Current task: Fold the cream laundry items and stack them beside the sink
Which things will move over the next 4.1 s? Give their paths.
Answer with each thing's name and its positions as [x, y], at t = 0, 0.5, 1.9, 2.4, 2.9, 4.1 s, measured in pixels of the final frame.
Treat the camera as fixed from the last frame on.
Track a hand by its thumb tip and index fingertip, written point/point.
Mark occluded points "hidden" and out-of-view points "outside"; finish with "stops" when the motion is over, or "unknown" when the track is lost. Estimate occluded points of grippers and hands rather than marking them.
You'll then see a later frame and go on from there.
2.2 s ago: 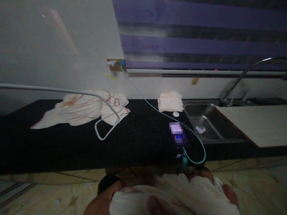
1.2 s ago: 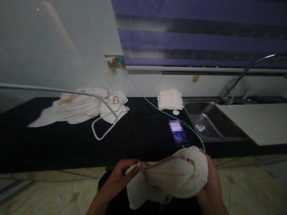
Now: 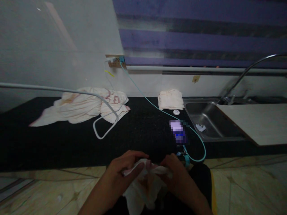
cream long-sleeved shirt with pink trim: [144, 186] [149, 192] [157, 172] [149, 174] [151, 168] [133, 157]
left hand: [143, 164]/[138, 174] [137, 175]/[119, 175] [125, 156]/[122, 158] [107, 168]/[109, 170] [118, 140]/[116, 144] [116, 136]/[117, 130]
right hand: [163, 173]/[159, 171] [171, 196]/[162, 186] [184, 158]/[192, 166] [190, 161]/[187, 167] [181, 172]/[183, 175] [155, 131]/[152, 126]

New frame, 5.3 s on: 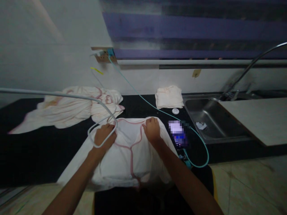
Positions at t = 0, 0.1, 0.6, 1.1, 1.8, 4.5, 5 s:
cream long-sleeved shirt with pink trim: [130, 156] [130, 156] [133, 151] [136, 149] [138, 149] [143, 144] [144, 145]
right hand: [144, 125]/[147, 122] [144, 123]/[146, 122] [139, 122]/[144, 114] [144, 116]/[144, 112] [145, 114]/[145, 110] [222, 102]/[230, 109] [221, 114]/[228, 117]

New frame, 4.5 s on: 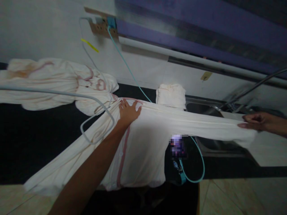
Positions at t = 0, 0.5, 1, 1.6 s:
right hand: [231, 116]/[237, 125] [221, 126]/[227, 130] [214, 129]/[216, 131] [180, 145]/[184, 137]

